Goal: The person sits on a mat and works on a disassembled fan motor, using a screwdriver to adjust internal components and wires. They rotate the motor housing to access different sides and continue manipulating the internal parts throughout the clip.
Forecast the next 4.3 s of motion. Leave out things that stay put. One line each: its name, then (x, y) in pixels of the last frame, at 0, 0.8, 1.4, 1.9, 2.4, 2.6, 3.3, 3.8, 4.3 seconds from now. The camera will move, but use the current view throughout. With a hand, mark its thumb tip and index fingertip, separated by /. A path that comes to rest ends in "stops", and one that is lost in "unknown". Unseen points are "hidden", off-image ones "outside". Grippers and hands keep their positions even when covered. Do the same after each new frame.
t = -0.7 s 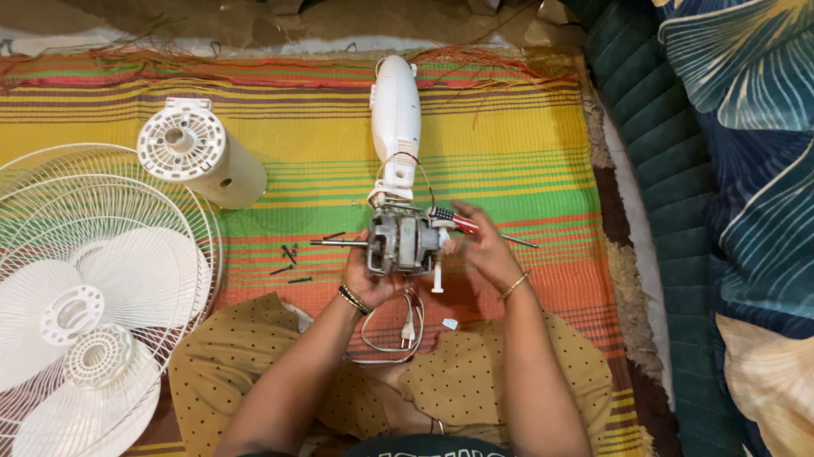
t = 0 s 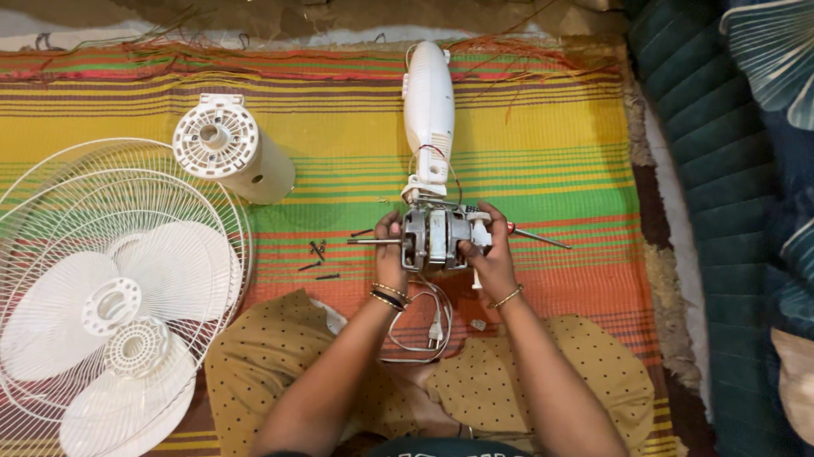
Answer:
fan motor with white stand: (435, 235) (442, 234) (452, 239) (458, 239) (448, 238) stops
left hand: (393, 224)/(397, 211) (433, 276)/(418, 196) (455, 283)/(436, 216) (461, 279)/(436, 205) (439, 239)/(413, 219) (442, 243)/(415, 220) (438, 239)/(415, 218) (437, 246)/(413, 213) (428, 237)/(412, 217)
right hand: (461, 246)/(481, 205) (479, 232)/(472, 217) (489, 233)/(476, 227) (496, 241)/(487, 220) (484, 239)/(475, 227) (480, 240)/(474, 226) (474, 251)/(478, 229) (478, 235)/(472, 225) (463, 246)/(472, 224)

